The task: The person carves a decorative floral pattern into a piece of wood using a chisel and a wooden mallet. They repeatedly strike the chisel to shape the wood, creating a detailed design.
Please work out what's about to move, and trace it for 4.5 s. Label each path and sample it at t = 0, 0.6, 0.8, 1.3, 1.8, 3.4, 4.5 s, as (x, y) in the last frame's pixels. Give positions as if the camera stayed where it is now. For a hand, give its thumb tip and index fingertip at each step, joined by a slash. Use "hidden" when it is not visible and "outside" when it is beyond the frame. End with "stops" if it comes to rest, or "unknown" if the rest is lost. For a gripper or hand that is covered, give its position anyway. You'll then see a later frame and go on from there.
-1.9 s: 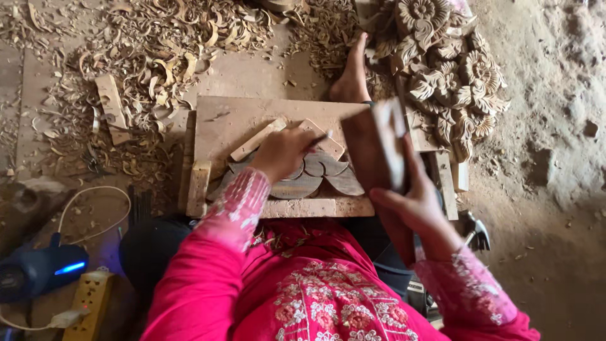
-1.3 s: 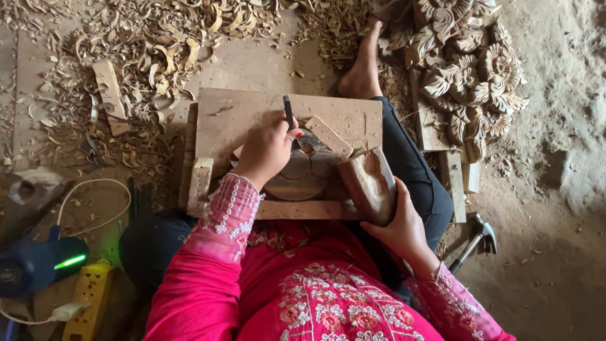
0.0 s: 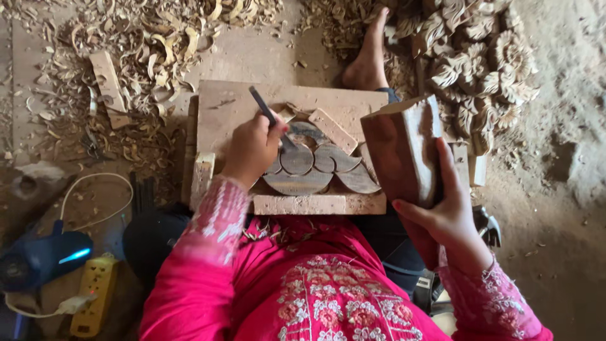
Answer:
metal chisel: (271, 118) (269, 144) (281, 141) (268, 121) (255, 101) (283, 93) (299, 90)
wooden mallet: (407, 166) (398, 167) (401, 163) (347, 135) (384, 160) hidden (392, 63)
left hand: (277, 120)/(275, 121) (270, 146)/(272, 142) (280, 144)/(278, 142) (265, 107)/(263, 105) (267, 101)/(259, 98) (293, 103)/(281, 100) (304, 99)/(296, 97)
right hand: (396, 206)/(441, 139) (389, 210)/(433, 142) (394, 215)/(442, 142) (360, 199)/(383, 117) (379, 196)/(409, 136) unknown

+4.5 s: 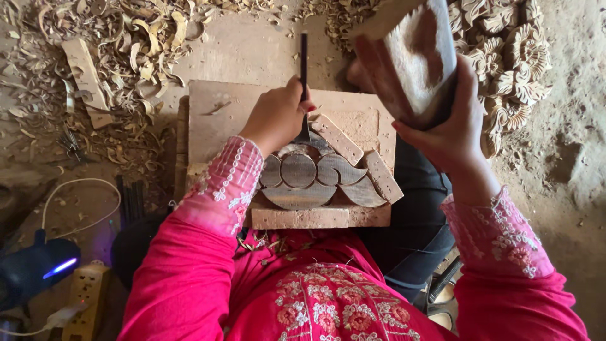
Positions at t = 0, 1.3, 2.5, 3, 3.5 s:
metal chisel: (304, 90) (319, 95) (279, 143) (231, 108) (252, 102)
wooden mallet: (412, 71) (376, 39) (368, 48) (400, 156) (376, 95)
left hand: (309, 100)/(301, 98) (320, 108)/(311, 98) (287, 141)/(285, 141) (247, 112)/(242, 110) (265, 111)/(259, 107)
right hand: (398, 122)/(458, 57) (396, 87)/(413, 15) (361, 104)/(410, 19) (395, 197)/(428, 138) (377, 154)/(419, 76)

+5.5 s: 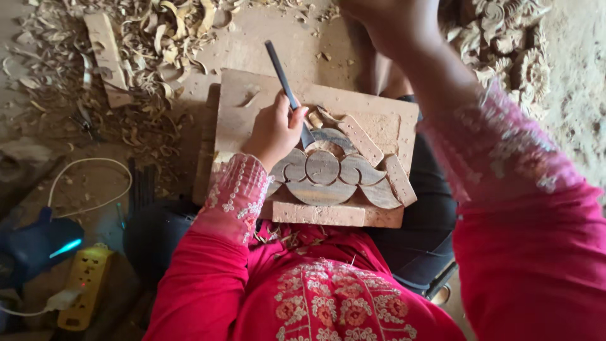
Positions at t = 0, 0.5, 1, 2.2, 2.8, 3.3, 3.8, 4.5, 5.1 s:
metal chisel: (290, 95) (296, 102) (298, 101) (279, 98) (280, 97) (297, 95) (311, 93) (306, 97) (318, 95)
wooden mallet: hidden hidden (337, 22) (397, 162) (400, 162) (406, 163) (403, 161) (459, 48) (463, 53)
left hand: (303, 109)/(295, 104) (308, 114)/(300, 110) (310, 120)/(302, 119) (300, 117)/(294, 113) (302, 114)/(298, 112) (315, 115)/(308, 109) (322, 117)/(317, 110) (318, 116)/(312, 113) (326, 115)/(321, 116)

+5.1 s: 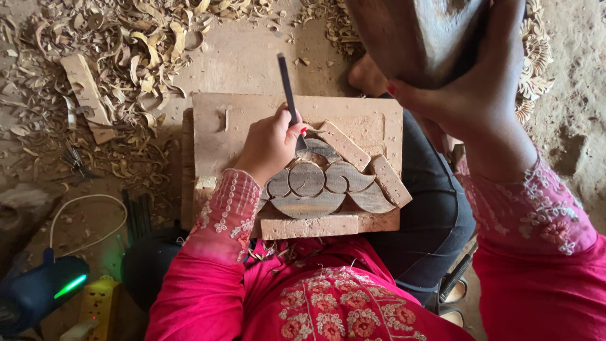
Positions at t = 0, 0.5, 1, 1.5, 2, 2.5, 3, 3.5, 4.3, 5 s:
metal chisel: (291, 102) (294, 102) (296, 97) (298, 99) (242, 157) (286, 142) (280, 145) (275, 149) (229, 131) (277, 144)
wooden mallet: (421, 47) (341, 34) (375, 30) (399, 15) (396, 79) (442, 97) (355, 165) (406, 159) (383, 155) (379, 182)
left hand: (301, 122)/(297, 123) (301, 118)/(294, 114) (302, 123)/(294, 118) (305, 125)/(295, 116) (267, 151)/(267, 150) (295, 152)/(287, 146) (306, 164)/(301, 161) (288, 146)/(285, 145) (252, 107)/(257, 106) (297, 147)/(295, 151)
right hand: (399, 88)/outside (355, 78)/outside (356, 55)/outside (361, 37)/outside (387, 135)/(434, 67) (415, 181)/(473, 98) (373, 228)/(370, 144) (412, 230)/(457, 144) (391, 226)/(431, 145) (380, 227)/(409, 175)

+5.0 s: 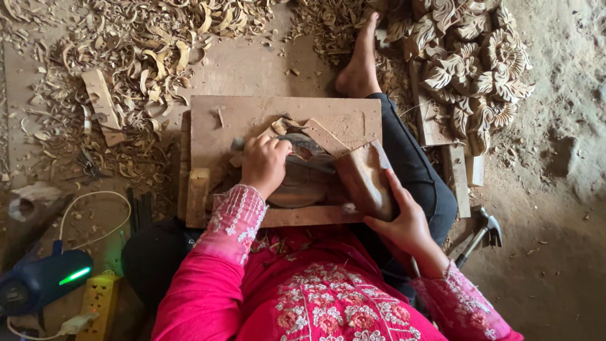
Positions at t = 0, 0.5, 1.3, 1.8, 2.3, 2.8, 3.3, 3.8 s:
metal chisel: (270, 146) (291, 87) (260, 236) (267, 227) (285, 189) (197, 110) (170, 103) (185, 128)
wooden mallet: (369, 185) (366, 184) (316, 148) (316, 148) (316, 148) (316, 148) (316, 148) (331, 136)
wooden work board with floral carving: (286, 161) (286, 161) (284, 163) (288, 162) (300, 149) (308, 153) (300, 153) (270, 142)
left hand: (288, 148)/(286, 152) (295, 92)/(290, 92) (278, 233)/(271, 225) (271, 225)/(271, 208) (280, 186)/(276, 181) (214, 109)/(196, 109) (183, 99)/(169, 109) (157, 121)/(164, 108)
right hand: (367, 221)/(391, 168) (364, 220)/(385, 171) (358, 167)/(377, 149) (371, 183)/(379, 170) (385, 138)/(401, 123) (399, 144)/(406, 134) (424, 136)/(420, 125) (330, 176)/(358, 128)

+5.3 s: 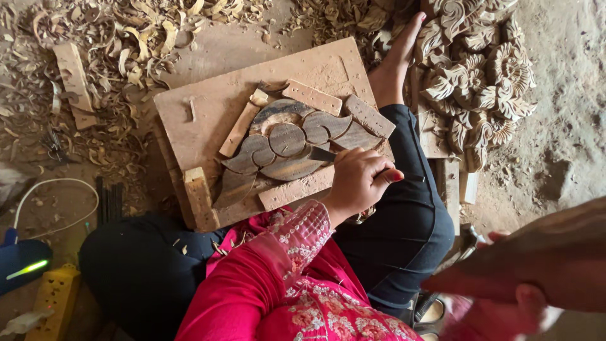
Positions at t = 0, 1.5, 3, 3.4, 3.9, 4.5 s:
metal chisel: (350, 164) (311, 138) (318, 179) (321, 191) (324, 204) (312, 184)
wooden mallet: (535, 260) (428, 204) (395, 205) (376, 160) (392, 185) (401, 279)
left hand: (405, 177)/(389, 173) (310, 121)/(319, 133) (358, 209)/(347, 197) (347, 185)/(339, 195) (349, 221)/(329, 226) (340, 200)/(322, 209)
right hand: (484, 264)/(521, 222) (415, 246)/(460, 194) (364, 261)/(427, 220) (359, 203)/(396, 153) (372, 219)/(419, 173) (347, 296)/(365, 274)

